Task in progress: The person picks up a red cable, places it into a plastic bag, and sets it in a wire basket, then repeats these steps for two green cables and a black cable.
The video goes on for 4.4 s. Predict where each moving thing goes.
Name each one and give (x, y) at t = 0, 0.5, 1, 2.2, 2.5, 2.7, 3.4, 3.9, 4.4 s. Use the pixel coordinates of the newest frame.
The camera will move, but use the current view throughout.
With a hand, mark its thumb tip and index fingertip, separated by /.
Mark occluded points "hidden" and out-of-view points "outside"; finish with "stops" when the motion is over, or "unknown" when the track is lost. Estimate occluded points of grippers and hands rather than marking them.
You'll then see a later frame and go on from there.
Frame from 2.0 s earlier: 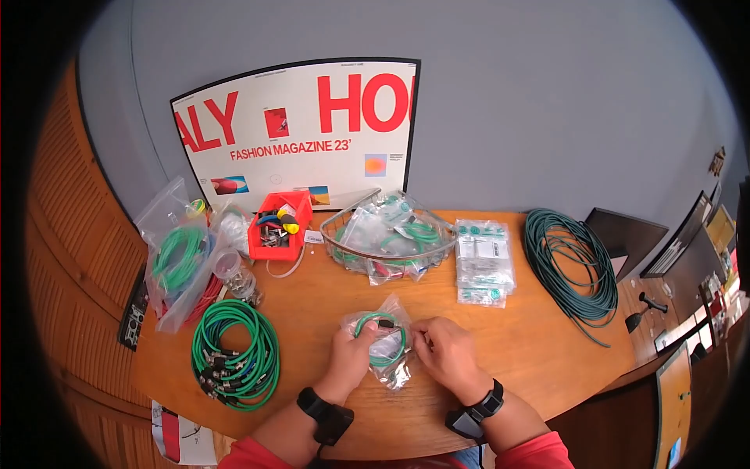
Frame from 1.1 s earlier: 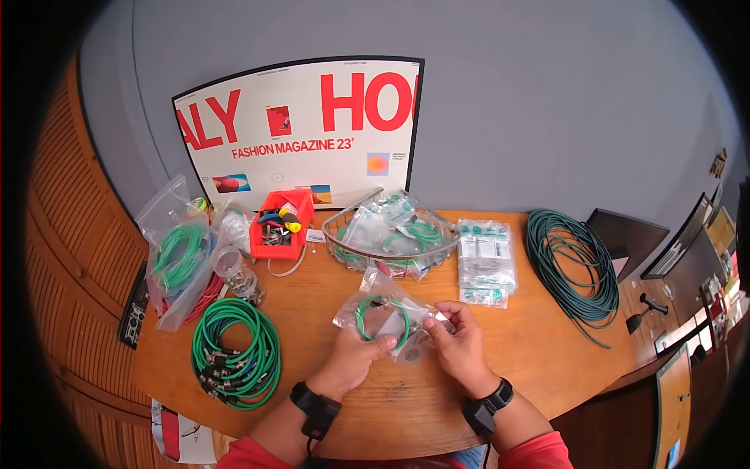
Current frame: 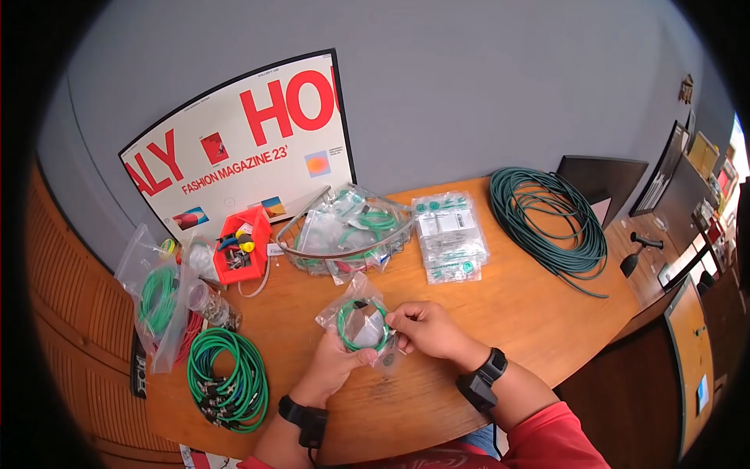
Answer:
clear plastic bag with coiled green cable: (362, 325) (355, 315) (340, 307) (372, 331) (370, 338) (374, 340) (363, 203) (339, 214) (326, 220)
left hand: (379, 352)/(368, 308) (362, 336)/(349, 310) (345, 328)/(343, 311) (329, 318)/(352, 314) (330, 320)/(351, 321) (333, 319)/(353, 319) (348, 329)/(354, 323) (351, 329)/(359, 326) (354, 330)/(363, 328)
right hand: (387, 319)/(388, 330) (390, 323)/(397, 321) (382, 315)/(385, 314) (383, 329)/(379, 322) (380, 331)/(379, 327) (381, 342)/(379, 332) (366, 195)/(367, 197) (340, 220)/(344, 208) (326, 233)/(327, 220)

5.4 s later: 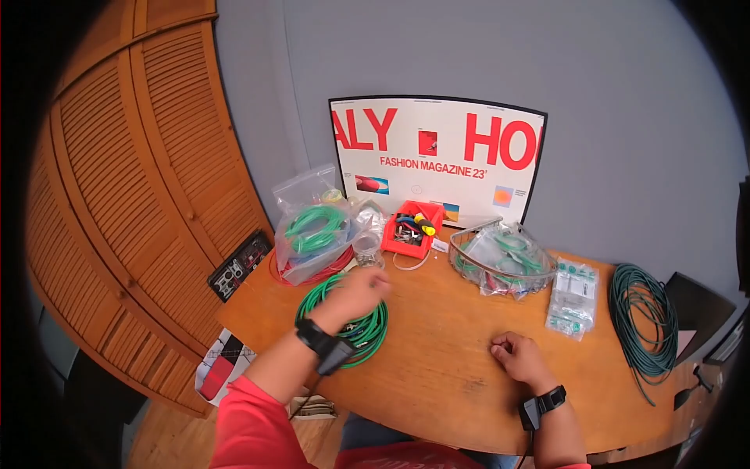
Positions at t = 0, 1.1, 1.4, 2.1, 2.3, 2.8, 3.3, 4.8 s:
short green cable with metal connectors: hidden (412, 267) (491, 311) (507, 297) (502, 291) (469, 343) (493, 337) (497, 334)
left hand: (389, 290)/(386, 285) (386, 252)/(384, 260) (459, 288)/(462, 298) (443, 298)/(465, 311) (438, 294)/(459, 302) (473, 321)/(479, 315) (476, 324)/(497, 339) (482, 325)/(487, 332)
right hand: (495, 349)/(497, 344) (496, 350)/(498, 345) (496, 349)/(501, 336) (549, 315)/(548, 323) (548, 321)/(547, 324) (487, 386)/(484, 381) (518, 331)/(518, 331) (500, 342)/(497, 343)

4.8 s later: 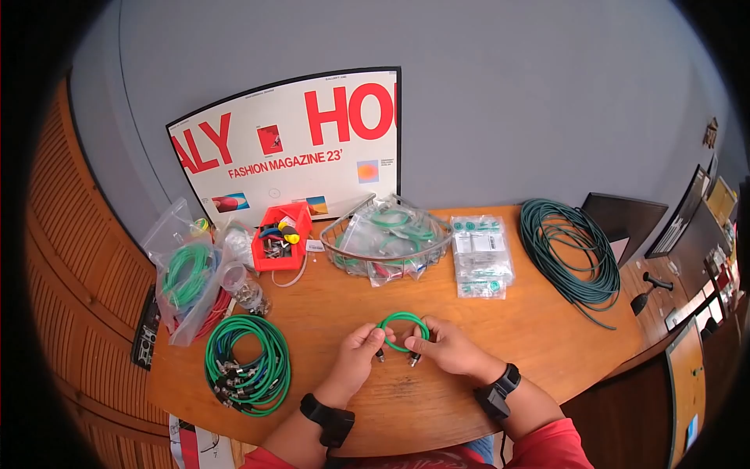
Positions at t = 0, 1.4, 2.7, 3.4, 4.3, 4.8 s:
short green cable with metal connectors: (402, 332) (387, 332) (533, 270) (530, 274) (453, 334) (431, 336)
clear plastic bag with white label: (480, 245) (480, 245) (480, 245) (481, 249) (435, 343) (410, 365)
left hand: (380, 330)/(391, 333) (382, 344)/(377, 340) (393, 345)/(393, 338) (393, 346)/(393, 342) (383, 337)/(374, 311) (407, 365)/(407, 346)
right hand: (409, 341)/(407, 340) (398, 357)/(400, 341) (534, 263)/(538, 253) (501, 274)/(517, 276) (465, 349)/(471, 344) (434, 358)/(446, 354)

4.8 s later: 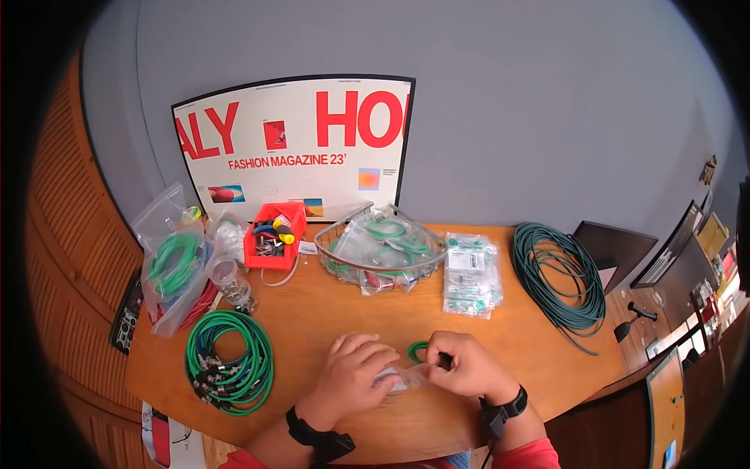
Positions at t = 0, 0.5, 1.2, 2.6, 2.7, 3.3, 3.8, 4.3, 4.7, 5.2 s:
short green cable with metal connectors: (422, 351) (432, 338) (431, 339) (395, 337) (395, 337) (392, 347) (389, 351) (376, 359) (374, 355) (399, 344)
clear plastic bag with white label: (398, 378) (363, 333) (366, 336) (387, 357) (388, 356) (385, 358) (385, 366) (380, 365) (380, 365) (401, 344)
left hand: (396, 377)/(398, 358) (348, 326)/(355, 327) (346, 324)/(356, 327) (369, 340)/(380, 335) (367, 339)/(380, 334) (368, 336)/(384, 331) (368, 337)/(390, 334) (381, 349)/(389, 337) (384, 350)/(390, 338) (377, 346)/(379, 334)
right hand: (424, 372)/(436, 369) (430, 342)/(426, 329) (432, 338)/(443, 336) (413, 352)/(413, 330) (414, 352)/(412, 327) (415, 344)/(410, 335) (408, 342)/(408, 334) (410, 336)/(410, 325) (391, 362)/(393, 351) (417, 340)/(417, 339)

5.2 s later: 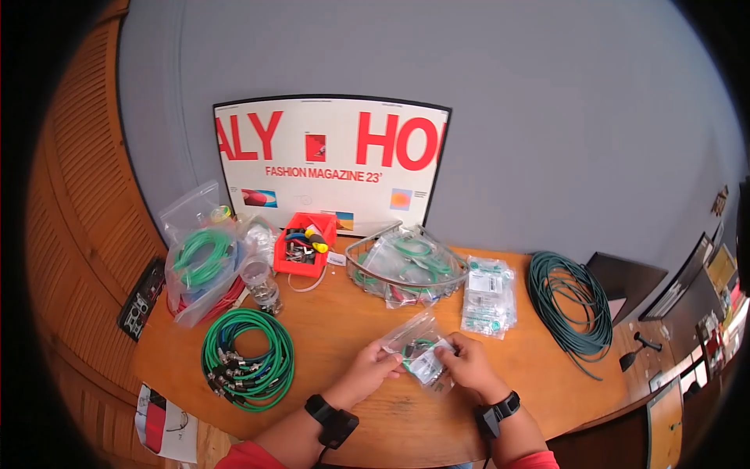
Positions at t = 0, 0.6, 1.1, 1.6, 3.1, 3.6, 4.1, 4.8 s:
short green cable with metal connectors: (421, 354) (403, 251) (383, 252) hidden (389, 259) stops
clear plastic bag with white label: (422, 354) (404, 248) (382, 250) (382, 253) (388, 261) stops
short green cable with metal connectors: hidden hidden hidden hidden (242, 334) (238, 328) (334, 354) (385, 302)
left hand: (399, 354)/(401, 345) (400, 357)/(401, 349) (403, 357)/(402, 350) (402, 356)/(402, 350) (218, 328)/(216, 326) (200, 326)/(198, 330) (297, 323)/(299, 333) (303, 308)/(326, 303)
right hand: (436, 352)/(437, 352) (417, 242)/(421, 246) (382, 254)/(388, 244) (371, 263)/(372, 256) (398, 371)/(399, 365) (397, 369)/(399, 363) (395, 377)/(396, 358) (444, 330)/(441, 335)

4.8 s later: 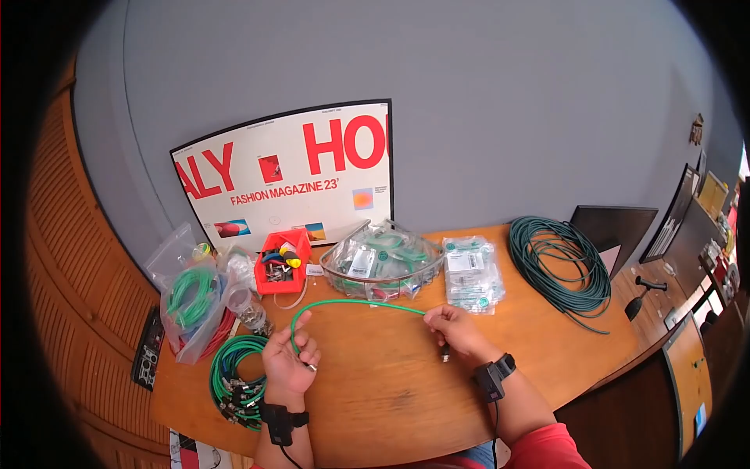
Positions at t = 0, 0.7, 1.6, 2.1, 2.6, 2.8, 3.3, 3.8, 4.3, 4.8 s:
short green cable with metal connectors: (361, 303) (367, 356) (381, 362) (384, 362) (377, 356) (379, 350) (389, 344) (387, 343) (387, 349) (380, 350)
left hand: (284, 324)/(305, 315) (365, 356)/(371, 355) (355, 347)/(378, 353) (358, 349)/(381, 353) (355, 346)/(370, 346) (356, 347)/(369, 344) (368, 354)/(375, 357) (361, 349)/(371, 350) (370, 363)/(387, 346) (372, 360)/(366, 352)
right hand: (427, 318)/(426, 323) (381, 389)/(381, 377) (400, 343)/(396, 350) (401, 341)/(397, 347) (395, 346)/(389, 354) (394, 344)/(391, 346) (402, 346)/(401, 341) (396, 344)/(394, 342) (391, 351)/(386, 350) (387, 357)/(384, 356)

